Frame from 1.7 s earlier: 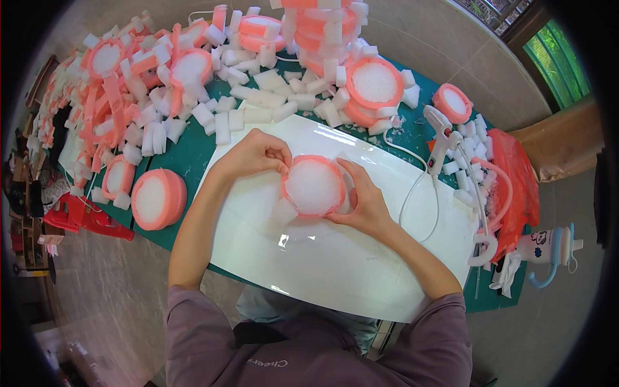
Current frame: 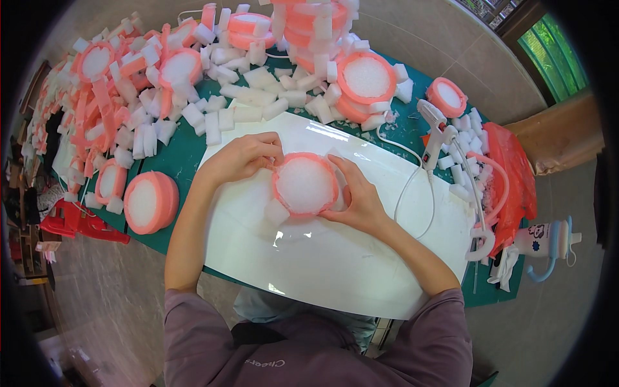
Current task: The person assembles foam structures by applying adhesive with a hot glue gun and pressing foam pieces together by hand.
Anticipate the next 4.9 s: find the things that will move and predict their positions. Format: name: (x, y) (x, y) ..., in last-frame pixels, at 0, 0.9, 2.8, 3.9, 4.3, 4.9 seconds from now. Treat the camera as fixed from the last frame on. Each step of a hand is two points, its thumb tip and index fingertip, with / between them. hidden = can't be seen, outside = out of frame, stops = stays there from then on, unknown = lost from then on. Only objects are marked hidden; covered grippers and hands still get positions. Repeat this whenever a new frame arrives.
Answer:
left hand: (270, 167)/(272, 162) (282, 178)/(274, 175) (285, 174)/(276, 171) stops
right hand: (320, 214)/(329, 156) (320, 215)/(328, 158) (319, 214)/(338, 150) (318, 215)/(337, 151) (317, 218)/(338, 149) (323, 201)/(340, 150)

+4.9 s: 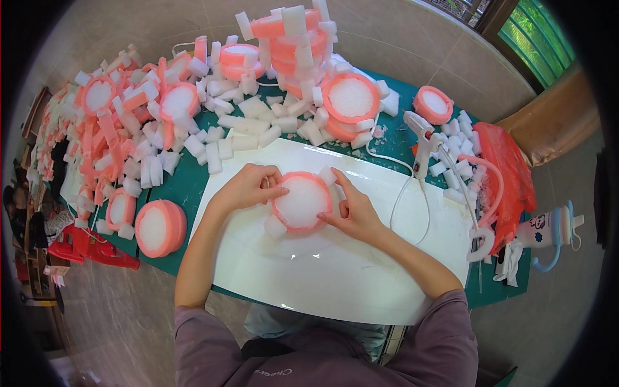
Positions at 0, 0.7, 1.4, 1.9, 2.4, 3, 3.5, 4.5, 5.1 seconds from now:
left hand: (286, 193)/(277, 191) (264, 243)/(296, 174) (264, 241)/(301, 186) (264, 244)/(302, 187) (270, 239)/(305, 187) (272, 246)/(304, 187) (273, 243)/(306, 188) (268, 249)/(302, 183) (278, 203)/(272, 189)
right hand: (321, 218)/(333, 169) (319, 220)/(332, 171) (319, 219)/(331, 170) (320, 220)/(331, 171) (316, 232)/(331, 166) stops

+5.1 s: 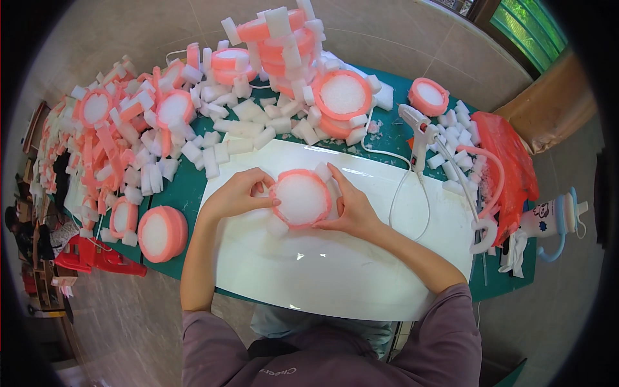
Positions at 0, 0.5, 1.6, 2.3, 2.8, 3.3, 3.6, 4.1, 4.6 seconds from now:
pink foam ring with white disc and tabs: (301, 198) (291, 177) (280, 156) (279, 157) (278, 161) (277, 162) (276, 162) (276, 163) (284, 157)
white hot glue gun: (419, 128) (419, 128) (426, 123) (409, 136) (347, 160) (347, 159) (347, 159) (348, 159) (356, 155)
left hand: (276, 203)/(270, 190) (268, 178)/(266, 149) (269, 161)/(267, 145) (270, 170)/(268, 156) (273, 173)/(269, 159) unknown
right hand: (314, 227)/(329, 164) (325, 214)/(346, 155) (417, 140)/(427, 141) (391, 167)/(391, 150) (348, 191)/(354, 185) (347, 189)/(355, 187) (347, 190)/(356, 189) (349, 187)/(359, 188) (359, 185)/(368, 183)

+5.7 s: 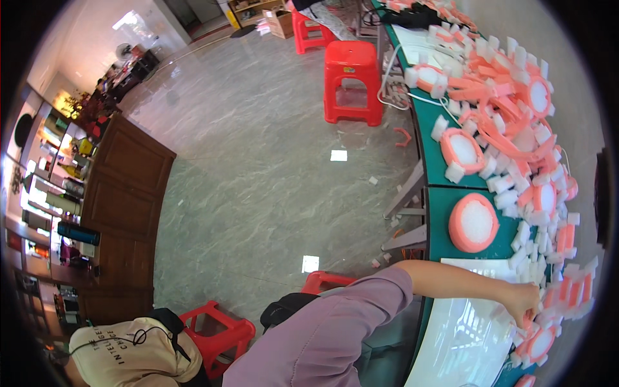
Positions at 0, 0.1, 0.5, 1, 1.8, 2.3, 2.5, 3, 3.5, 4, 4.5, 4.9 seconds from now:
pink foam ring with white disc and tabs: (530, 317) (528, 316) (518, 314) (519, 315) (523, 317) (531, 308) (534, 309) (530, 313) (527, 311) (518, 317) stops
white hot glue gun: hidden hidden outside (513, 384) stops
white foam block: (509, 208) (509, 208) (509, 208) (509, 208) (509, 208) (509, 205) (510, 202) (518, 208) (536, 321) (542, 352) (531, 330) (529, 328)
left hand: (519, 330)/(524, 320) (518, 329)/(524, 319) (511, 316)/(518, 309) (512, 314)/(520, 309) (512, 317)/(520, 311) (517, 312)/(527, 306) (520, 312)/(531, 307) (516, 314)/(525, 313) (510, 316)/(520, 314) (513, 314)/(521, 307) stops
right hand: (550, 296)/(554, 289) (540, 326)/(544, 320) outside (506, 382)/(501, 386) (478, 380)/(491, 377) (487, 219)/(493, 214) (488, 209)/(497, 204) (500, 216)/(507, 209) (532, 335)/(550, 308) (533, 357)/(553, 347) (524, 330)/(537, 323) (522, 326)/(532, 321)

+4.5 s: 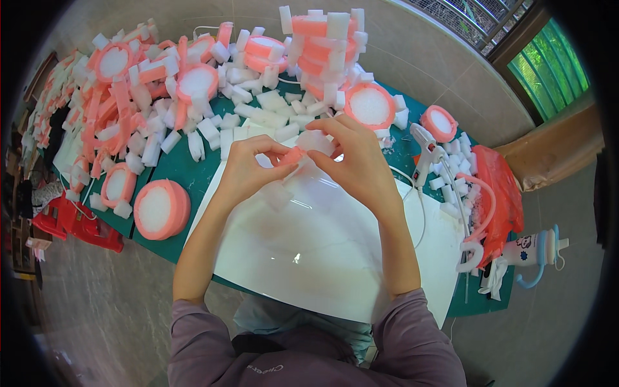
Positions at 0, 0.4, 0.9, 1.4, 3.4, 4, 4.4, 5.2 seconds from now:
pink foam ring with white disc and tabs: (294, 160) (293, 161) (291, 159) (291, 159) (290, 175) (292, 181) (295, 174) (297, 176)
white foam block: (315, 144) (313, 146) (313, 147) (313, 147) (316, 176) (316, 181) (330, 171) (335, 178)
left hand: (293, 167)/(290, 156) (294, 166)/(289, 156) (295, 162)/(287, 157) (295, 162)/(286, 157) (289, 176)/(286, 169) (261, 140)/(271, 144) (271, 191)/(280, 178) (295, 172)/(277, 170)
right hand: (314, 153)/(316, 129) (308, 155)/(313, 135) (305, 156)/(311, 135) (306, 158)/(309, 136) (322, 185)/(320, 165) (323, 192)/(321, 169) (333, 182)/(334, 159) (331, 171)/(336, 184)

